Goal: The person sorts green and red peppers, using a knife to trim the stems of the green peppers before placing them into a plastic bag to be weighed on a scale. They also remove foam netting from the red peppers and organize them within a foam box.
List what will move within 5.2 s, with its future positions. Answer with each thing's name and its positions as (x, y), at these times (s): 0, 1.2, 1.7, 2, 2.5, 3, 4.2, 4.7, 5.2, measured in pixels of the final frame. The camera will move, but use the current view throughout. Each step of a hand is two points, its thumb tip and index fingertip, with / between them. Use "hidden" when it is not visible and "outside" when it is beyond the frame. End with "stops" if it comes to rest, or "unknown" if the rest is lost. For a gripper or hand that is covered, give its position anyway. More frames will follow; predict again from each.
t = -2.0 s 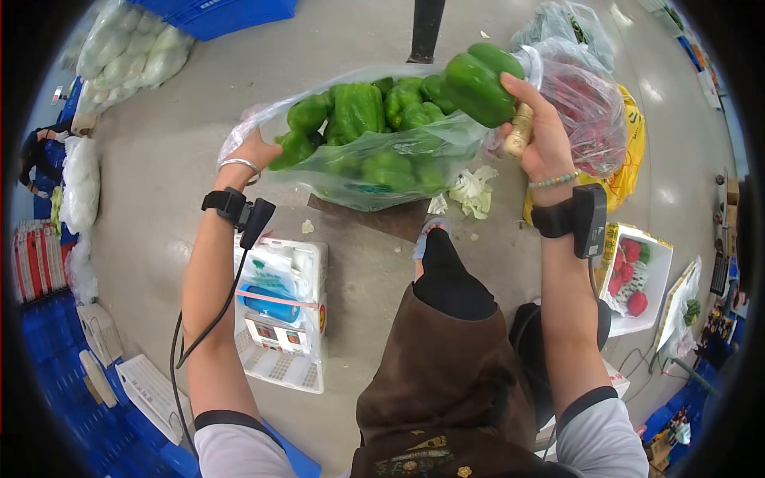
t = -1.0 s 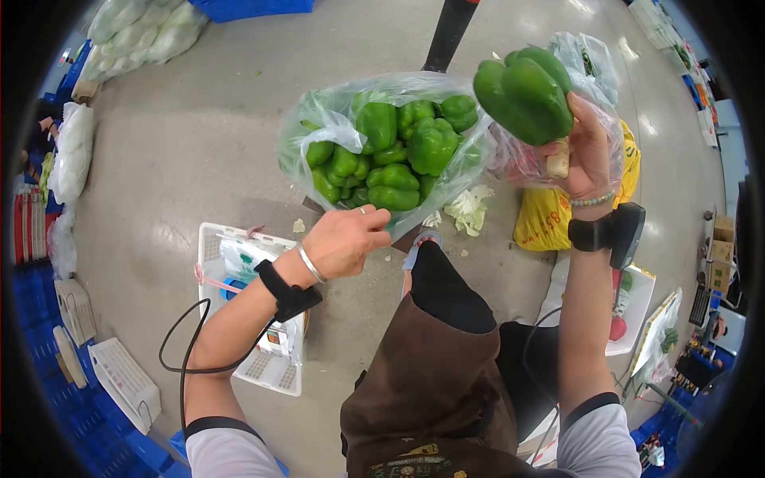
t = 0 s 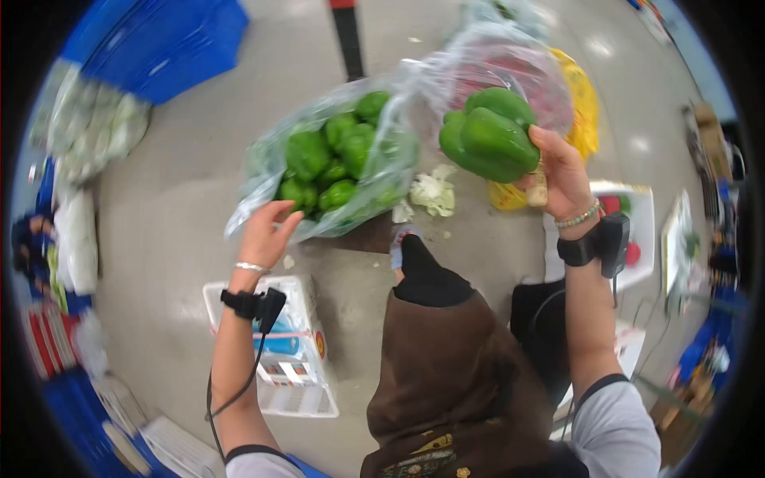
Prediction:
curved knife with wooden handle: (537, 182) (629, 265) (642, 295) (642, 298) (639, 296) (642, 302) (657, 282) (683, 355) (569, 276)
large green bell pepper: (490, 135) (586, 234) (586, 234) (586, 234) (586, 234) (586, 234) (586, 234) (586, 234) hidden
green bell pepper: hidden hidden (632, 266) (632, 266) (632, 266) (632, 266) (684, 257) (671, 422) (516, 352)
white foam netting: hidden (641, 245) (617, 237) (610, 234) stops
red bell pepper: hidden (644, 262) (646, 261) (644, 263) (637, 250) hidden (614, 205) stops
left hand: (297, 217)/(292, 205) (620, 226)/(616, 218) (625, 218)/(618, 214) (608, 205)/(612, 193) (622, 249)/(630, 241) (625, 224)/(636, 223) (676, 228)/(667, 233) (642, 388)/(647, 328) (344, 255)/(342, 240)
right hand: (533, 127)/(510, 124) (629, 259)/(625, 261) (642, 288)/(639, 287) (642, 291)/(639, 290) (639, 289)/(636, 288) (643, 294)/(640, 292) (655, 279)/(652, 279) (647, 400)/(683, 328) (569, 299)/(539, 253)

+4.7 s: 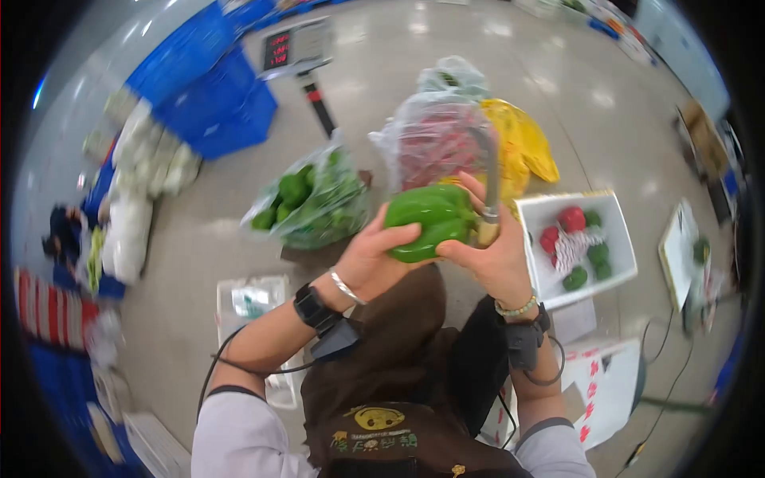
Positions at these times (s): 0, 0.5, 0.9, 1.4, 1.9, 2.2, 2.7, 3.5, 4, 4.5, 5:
curved knife with wooden handle: (490, 206) (379, 194) (332, 152) (319, 159) (328, 146) (323, 146) (334, 154) (357, 147) (359, 146) (327, 152) (335, 156)
clear plastic bag of green peppers: (311, 201) (311, 201) (307, 204) (301, 203) (297, 197) (306, 196) (300, 201) (300, 201) (300, 201) (291, 198) (297, 198)
green bell pepper: (429, 222) (321, 206) (282, 164) (277, 169) (287, 151) (285, 159) (298, 165) (320, 147) (323, 147) (295, 165) (302, 164)
left hand: (414, 226)/(426, 197) (289, 218)/(293, 217) (302, 214)/(290, 219) (266, 226)/(269, 210) (275, 179)/(261, 181) (301, 180)/(279, 180) (272, 185)/(268, 189) (251, 186)/(254, 196) (239, 191)/(257, 194) (244, 195)/(231, 191) (268, 201)/(259, 207)
right hand: (440, 247)/(462, 180) (369, 199)/(373, 195) (312, 155)/(323, 149) (301, 157)/(310, 156) (310, 138)/(317, 141) (301, 148)/(316, 144) (309, 156)/(327, 152) (343, 137)/(347, 139) (347, 137)/(348, 141) (305, 155)/(320, 151) (312, 157)/(328, 152)

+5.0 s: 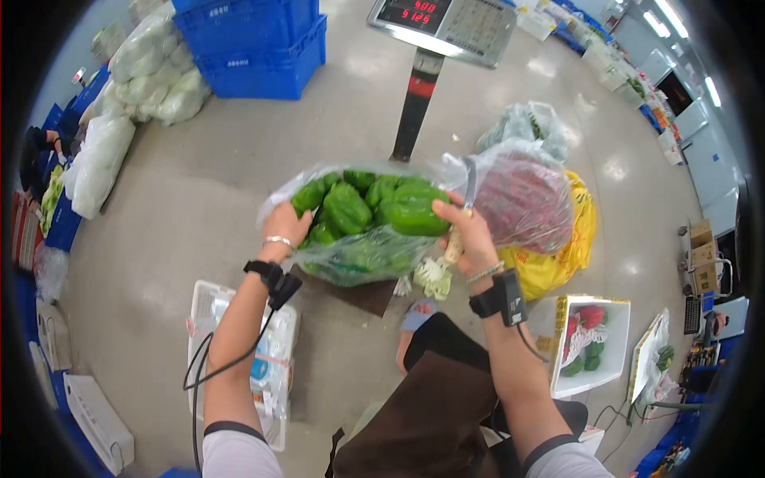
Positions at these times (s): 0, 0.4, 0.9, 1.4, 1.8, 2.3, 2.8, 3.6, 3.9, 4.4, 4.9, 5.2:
curved knife with wooden handle: (464, 215) (458, 214) (467, 218) (475, 216) (542, 253) (621, 398) (579, 363) (595, 414) (595, 415) (619, 397) (646, 397) (664, 419)
green bell pepper: (416, 209) (410, 213) (421, 214) (429, 212) (505, 218) (622, 373) (553, 351) (546, 358) stops
long green bell pepper: (347, 209) (347, 200) (306, 218) (317, 262) (363, 240) (607, 312) (579, 325) (568, 321) stops
round green bell pepper: hidden hidden hidden hidden hidden hidden (608, 369) (600, 367) (598, 364) (650, 361) (667, 436) (638, 435)
left hand: (310, 213)/(291, 213) (360, 194)/(305, 190) (288, 198)/(305, 193) (303, 233)/(323, 232) (333, 207)/(379, 206) (625, 301)/(613, 293) (574, 336)/(582, 315) (592, 362)/(598, 366) (588, 361)/(595, 360) (648, 356)/(636, 343) (655, 441)/(650, 394) (603, 436)/(643, 378)
right hand: (437, 206)/(443, 195) (427, 211)/(438, 196) (439, 209)/(446, 197) (449, 207)/(455, 195) (543, 222)/(531, 222) (636, 376)/(631, 373) (575, 355)/(573, 358) (597, 407)/(594, 405) (597, 407)/(594, 405) (617, 392)/(619, 390) (646, 397)/(659, 389) (637, 434)/(663, 409)

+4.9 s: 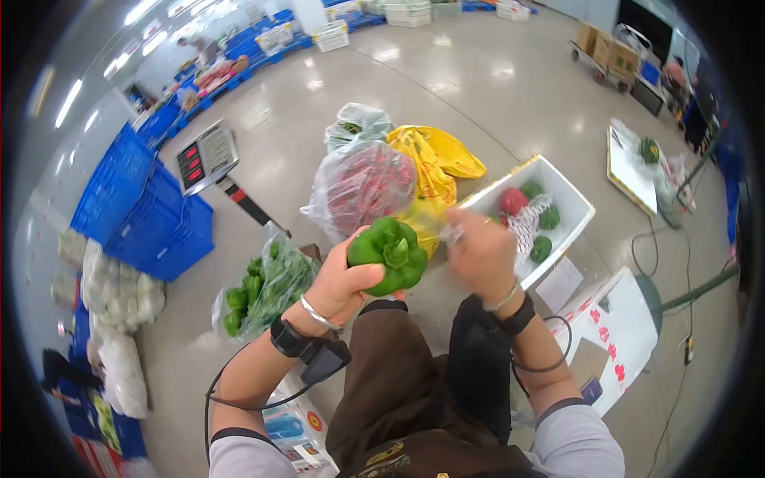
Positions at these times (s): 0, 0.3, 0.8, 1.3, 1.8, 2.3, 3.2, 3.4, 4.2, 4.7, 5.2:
curved knife with wooden handle: (449, 232) (333, 252) (293, 274) (313, 299) (378, 288) (435, 315) (473, 317) (494, 310) (579, 341) (570, 343) (570, 343)
round green bell pepper: (387, 256) (277, 283) (258, 310) (286, 320) (360, 328) (353, 301) (251, 283) (256, 268) stops
left hand: (380, 272)/(396, 234) (318, 303)/(271, 252) (230, 301)/(274, 291) (261, 306)/(295, 297) (344, 313)/(383, 314) (337, 300)/(366, 290) (260, 287)/(239, 282) (265, 286)/(245, 278) (419, 354)/(409, 321) (425, 356)/(413, 321) (427, 366)/(428, 325)
right hand: (458, 231)/(453, 211) (304, 284)/(299, 252) (269, 289)/(279, 291) (296, 318)/(309, 304) (364, 302)/(378, 300) (420, 330)/(409, 337) (461, 325)/(467, 315) (483, 319)/(494, 307) (565, 350)/(586, 339) (510, 423)/(516, 408) (563, 403)/(587, 414)

